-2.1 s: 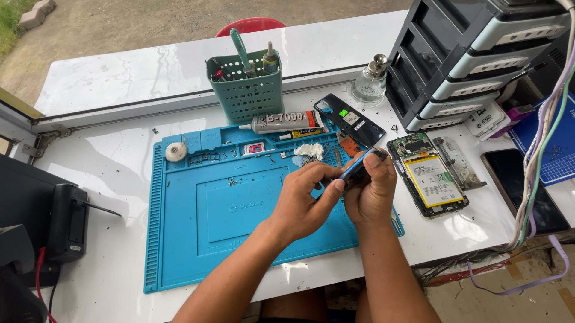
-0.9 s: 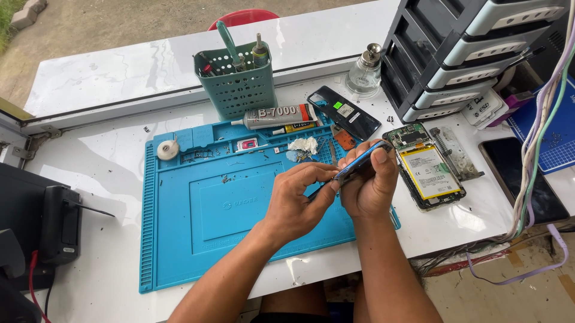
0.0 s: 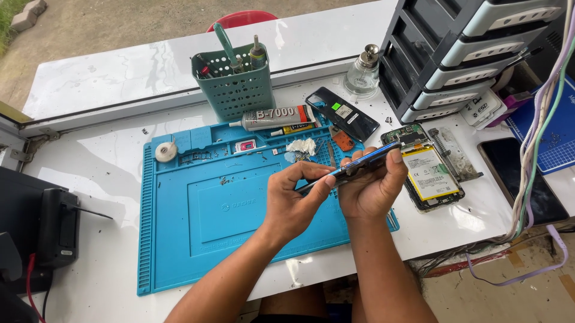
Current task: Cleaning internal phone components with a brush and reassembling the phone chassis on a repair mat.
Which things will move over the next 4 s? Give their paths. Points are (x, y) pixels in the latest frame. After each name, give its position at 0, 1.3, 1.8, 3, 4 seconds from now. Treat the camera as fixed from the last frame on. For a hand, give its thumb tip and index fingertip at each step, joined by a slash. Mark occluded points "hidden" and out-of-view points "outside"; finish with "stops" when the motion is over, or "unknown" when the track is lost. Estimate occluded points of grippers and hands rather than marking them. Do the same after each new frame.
opened phone chassis with cracked screen: (354, 168) (348, 167) (350, 167) (381, 165) (380, 170)
left hand: (332, 176)/(330, 173) (328, 173)/(325, 165) (330, 170)/(328, 165) (335, 189)/(348, 174) (329, 187)/(344, 170)
right hand: (393, 154)/(380, 157) (398, 150)/(385, 156) (396, 152)/(390, 146) (431, 150)/(403, 155) (445, 151)/(397, 120)

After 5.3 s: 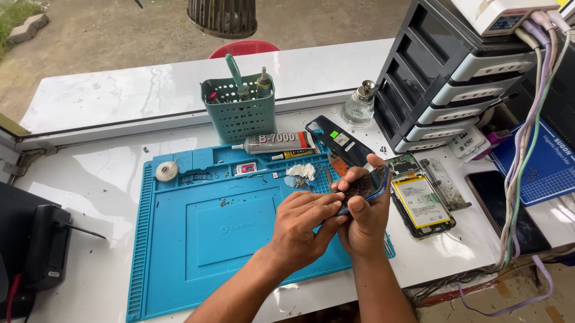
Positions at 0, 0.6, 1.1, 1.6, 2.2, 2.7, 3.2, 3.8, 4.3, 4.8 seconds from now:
opened phone chassis with cracked screen: (361, 190) (323, 188) (289, 180) (298, 191) (300, 195) (303, 199) (295, 197) (318, 209) (318, 211) (315, 205)
left hand: (346, 217)/(340, 207) (303, 184)/(309, 179) (282, 163)/(302, 168) (300, 178)/(319, 183) (295, 174)/(308, 187) (298, 175)/(320, 187) (308, 184)/(315, 202) (315, 186)/(324, 204) (308, 189)/(324, 199) (303, 183)/(317, 194)
right hand: (355, 199)/(370, 160) (343, 196)/(348, 160) (301, 220)/(302, 186) (302, 215)/(299, 197) (290, 217)/(307, 231) (293, 221)/(310, 236) (299, 210)/(300, 206) (330, 186)/(327, 213) (338, 182)/(335, 215) (327, 185)/(329, 211)

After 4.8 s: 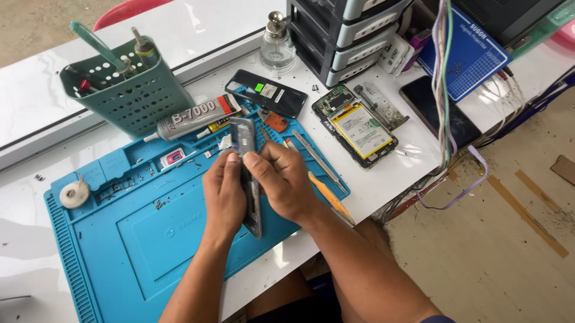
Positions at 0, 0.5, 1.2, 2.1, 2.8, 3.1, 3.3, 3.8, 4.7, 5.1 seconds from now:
opened phone chassis with cracked screen: (248, 177) (243, 166) (213, 159) (203, 167) (205, 167) (215, 178) (220, 176) (256, 179) (239, 187) (209, 171)
left hand: (230, 157)/(251, 163) (221, 154)/(234, 147) (195, 152)/(204, 141) (207, 155)/(227, 141) (215, 154)/(236, 141) (228, 165)/(248, 161) (231, 161)/(252, 151) (240, 156)/(255, 147) (231, 178)/(245, 171) (191, 154)/(230, 133)
right hand: (248, 154)/(261, 180) (252, 157)/(261, 173) (227, 179)/(254, 203) (205, 255)/(222, 220) (201, 246)/(222, 226) (223, 202)/(237, 208) (225, 191)/(236, 202) (274, 137)/(281, 174) (266, 141)/(267, 176) (265, 141)/(252, 157)

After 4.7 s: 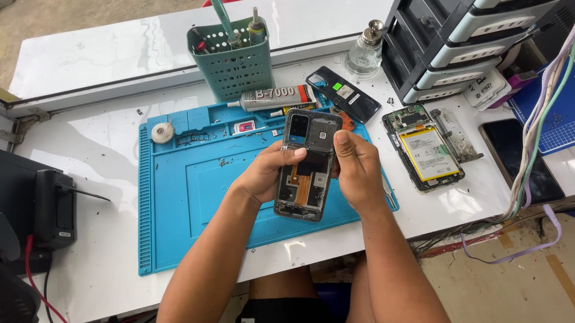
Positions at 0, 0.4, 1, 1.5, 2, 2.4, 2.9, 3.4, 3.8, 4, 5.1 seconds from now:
opened phone chassis with cracked screen: (307, 165) (287, 143) (277, 139) (292, 183) (290, 188) (292, 190) (292, 192) (292, 193) (273, 190) (269, 182) (272, 181)
left hand: (306, 154)/(318, 152) (280, 123)/(314, 115) (262, 118)/(295, 104) (253, 139)/(265, 125) (276, 165)/(269, 144) (282, 179)/(265, 148) (284, 184)/(262, 148) (285, 184)/(263, 148) (301, 195)/(304, 193) (299, 199)/(301, 199) (314, 205)/(321, 197)
right hand: (343, 132)/(332, 164) (343, 131)/(324, 143) (319, 157)/(313, 148) (328, 201)/(329, 184) (310, 224)/(319, 198) (337, 219)/(340, 202) (383, 188)/(384, 177) (358, 176)/(361, 160) (242, 128)/(237, 92) (197, 79)/(199, 44) (167, 57)/(202, 55)

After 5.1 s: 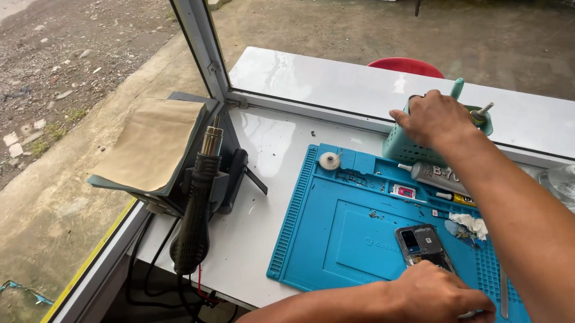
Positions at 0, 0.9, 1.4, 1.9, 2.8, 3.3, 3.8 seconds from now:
opened phone chassis with cracked screen: (430, 261) (428, 261) (429, 267) (431, 273) (437, 278) stops
thin metal blade tool: hidden (446, 95) (489, 110) (571, 314) outside outside outside
left hand: (485, 318)/(490, 311) (485, 313)/(486, 309) (482, 314)/(480, 310) (477, 302)/(476, 297) (468, 287)/(468, 282) stops
right hand: (391, 111)/(414, 118) (442, 99)/(447, 81) (502, 105)/(514, 101) outside outside outside outside

